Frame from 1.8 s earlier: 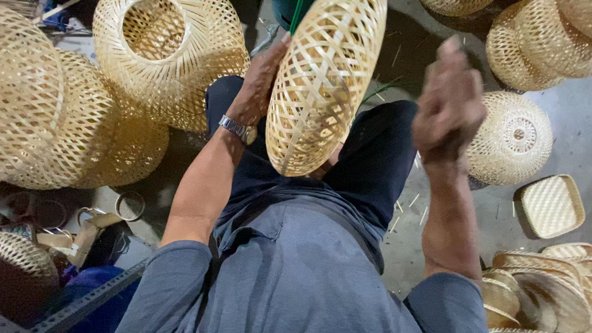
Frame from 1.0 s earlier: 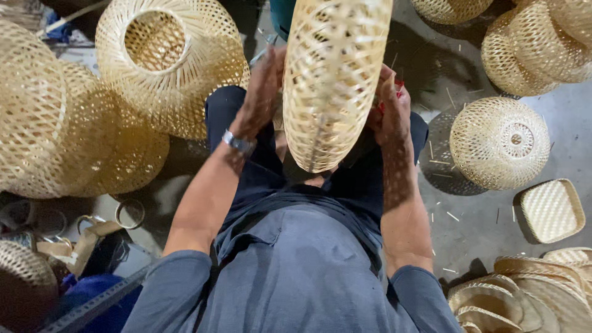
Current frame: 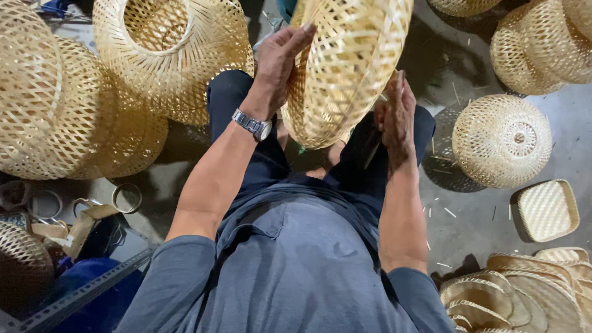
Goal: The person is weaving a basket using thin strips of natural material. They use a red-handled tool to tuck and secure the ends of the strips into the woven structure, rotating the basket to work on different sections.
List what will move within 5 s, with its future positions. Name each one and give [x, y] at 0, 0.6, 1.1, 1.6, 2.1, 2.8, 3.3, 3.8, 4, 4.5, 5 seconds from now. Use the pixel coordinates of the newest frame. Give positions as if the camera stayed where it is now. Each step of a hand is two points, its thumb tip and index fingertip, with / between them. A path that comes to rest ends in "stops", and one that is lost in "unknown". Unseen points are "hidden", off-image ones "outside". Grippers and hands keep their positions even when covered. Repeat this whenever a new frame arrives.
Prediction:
large woven bamboo basket: [344, 46] [331, 39] [344, 31] [342, 53] [341, 59] [350, 59] [342, 56] [341, 55] [361, 48] [345, 56] [342, 56]
knife tool with red grip: [381, 125] [395, 146] [392, 154] [414, 118] [415, 127] [420, 122] [419, 124] [411, 125] [458, 129] [398, 141] [396, 131]
left hand: [304, 30]/[309, 37] [306, 24]/[308, 24] [311, 21]/[313, 16] [333, 41]/[326, 34] [345, 55]/[333, 48] [341, 58]/[335, 40] [348, 60]/[337, 44] [341, 62]/[332, 38] [317, 59]/[315, 39] [326, 18]/[324, 14] [327, 23]/[322, 19]
right hand: [397, 76]/[383, 72] [420, 112]/[394, 103] [397, 122]/[387, 115] [387, 97]/[401, 81] [380, 115]/[397, 86] [397, 102]/[412, 91] [386, 110]/[402, 87] [381, 108]/[398, 86] [430, 106]/[443, 92] [377, 118]/[389, 108] [371, 112]/[387, 100]

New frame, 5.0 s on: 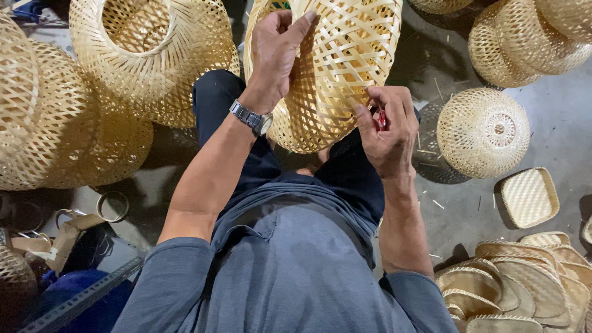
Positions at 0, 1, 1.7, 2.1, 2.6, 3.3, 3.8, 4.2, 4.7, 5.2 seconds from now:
large woven bamboo basket: [326, 51] [302, 31] [273, 32] [267, 42] [270, 41] [281, 27] [302, 31] [323, 41] stops
knife tool with red grip: [382, 122] [370, 149] [357, 125] [348, 122] [364, 126] [381, 130] [391, 70] [393, 65] [372, 85] [379, 98]
left hand: [309, 17]/[304, 14] outside [216, 64]/[227, 49] [215, 62]/[232, 49] [213, 56]/[235, 42] [205, 17]/[230, 4] [229, 41]/[259, 31] [227, 4]/outside [263, 14]/[285, 10] [271, 20]/[279, 17]
right hand: [356, 105]/[371, 92] [397, 105]/[357, 111] [353, 116]/[363, 73] [338, 117]/[359, 59] [370, 84]/[375, 56] [390, 81]/[379, 77] [392, 28]/[379, 13] [383, 41]/[377, 18] [359, 63]/[352, 38] [397, 56]/[381, 39]

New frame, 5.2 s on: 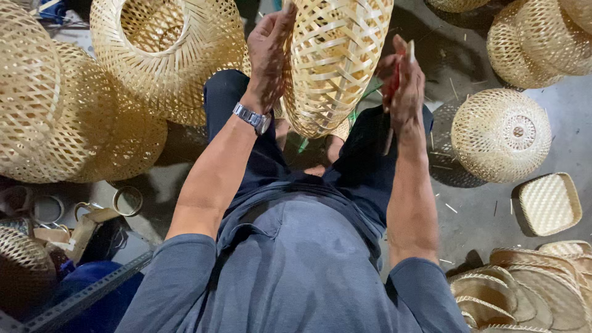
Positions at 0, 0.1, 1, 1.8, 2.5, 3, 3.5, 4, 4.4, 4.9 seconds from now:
large woven bamboo basket: [333, 39] [332, 40] [342, 47] [333, 43] [344, 45] [340, 51] [325, 51] [338, 54] [350, 42] [357, 44]
knife tool with red grip: [394, 97] [395, 98] [405, 105] [433, 84] [386, 111] [380, 111] [386, 94] [386, 88] [386, 91] [398, 88]
left hand: [285, 18]/[294, 14] [288, 18]/[295, 14] [306, 21]/[307, 25] [292, 15]/[293, 22] [286, 43]/[298, 41] [278, 52]/[294, 55] [266, 52]/[286, 48] [264, 24]/[302, 29] [301, 34]/[309, 38] [292, 21]/[319, 32]
right hand: [414, 54]/[398, 36] [402, 66]/[407, 38] [366, 96]/[383, 45] [410, 80]/[444, 46] [404, 56]/[380, 71] [394, 56]/[373, 67] [396, 52]/[377, 51] [397, 54]/[373, 50] [400, 56]/[375, 55] [421, 60]/[393, 47]

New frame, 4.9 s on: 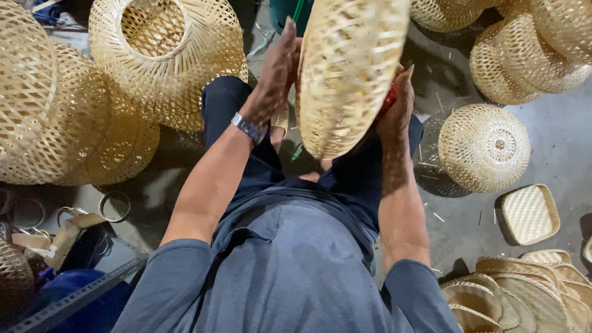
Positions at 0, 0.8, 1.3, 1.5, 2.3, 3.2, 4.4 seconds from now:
large woven bamboo basket: [352, 57] [352, 56] [335, 44] [332, 37] [384, 43] [366, 43] [299, 51]
knife tool with red grip: [388, 100] [377, 119] [371, 129] [369, 139] [351, 167] [344, 167] [381, 112]
left hand: [291, 34]/[316, 45] [310, 47]/[315, 57] [326, 67]/[315, 67] [334, 78]/[308, 82] [333, 70]/[328, 35] [361, 18]/[360, 9] [209, 82]/[194, 69]
right hand: [410, 75]/[385, 62] [389, 80]/[373, 72] [384, 105]/[375, 115] [381, 112]/[374, 121] [385, 115]/[373, 116] [365, 123]/[349, 119] [370, 84]/[370, 81]

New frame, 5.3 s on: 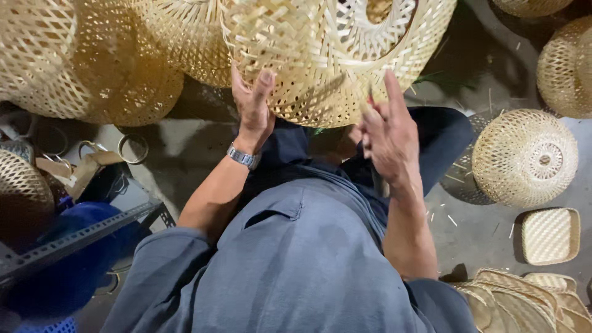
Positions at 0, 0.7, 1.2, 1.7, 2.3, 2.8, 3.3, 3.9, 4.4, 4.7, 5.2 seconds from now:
large woven bamboo basket: [338, 28] [331, 39] [340, 41] [340, 46] [334, 52] [337, 52] [335, 49] [347, 63] [363, 72] [358, 70] [356, 36]
knife tool with red grip: [376, 139] [385, 125] [392, 115] [384, 111] [393, 108] [389, 113] [380, 104] [413, 121] [436, 117] [450, 114] [454, 140]
left hand: [266, 76]/[242, 47] [272, 95]/[244, 60] [263, 89]/[244, 54] [273, 92]/[246, 53] [269, 85]/[244, 50] [277, 92]/[248, 49] [285, 95]/[248, 49] [283, 80]/[268, 42] [297, 59]/[293, 34] [299, 56]/[293, 30] [259, 42]/[257, 13]
right hand: [368, 110]/[391, 74] [352, 92]/[362, 58] [374, 109]/[400, 68] [359, 103]/[387, 49] [376, 102]/[397, 59] [364, 105]/[392, 57] [365, 106]/[385, 52] [384, 108]/[362, 83] [398, 106]/[372, 86] [404, 104]/[395, 84] [494, 103]/[474, 104]

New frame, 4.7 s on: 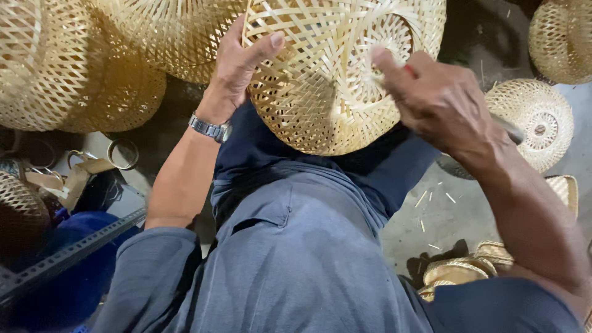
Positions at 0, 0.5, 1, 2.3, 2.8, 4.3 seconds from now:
large woven bamboo basket: [344, 54] [339, 16] [331, 8] [320, 2] [332, 10] [340, 15]
knife tool with red grip: [444, 94] [452, 119] [408, 126] hidden [342, 93] [356, 97]
left hand: [278, 44]/[271, 15] [234, 32]/outside [212, 27]/[231, 3] [248, 28]/[217, 23] [270, 31]/[252, 2] [282, 34]/[262, 5]
right hand: [394, 88]/[384, 66] [493, 77]/[471, 80] [425, 92]/[411, 87] [379, 87]/[395, 56] [318, 88]/[341, 34] [327, 95]/[346, 37]

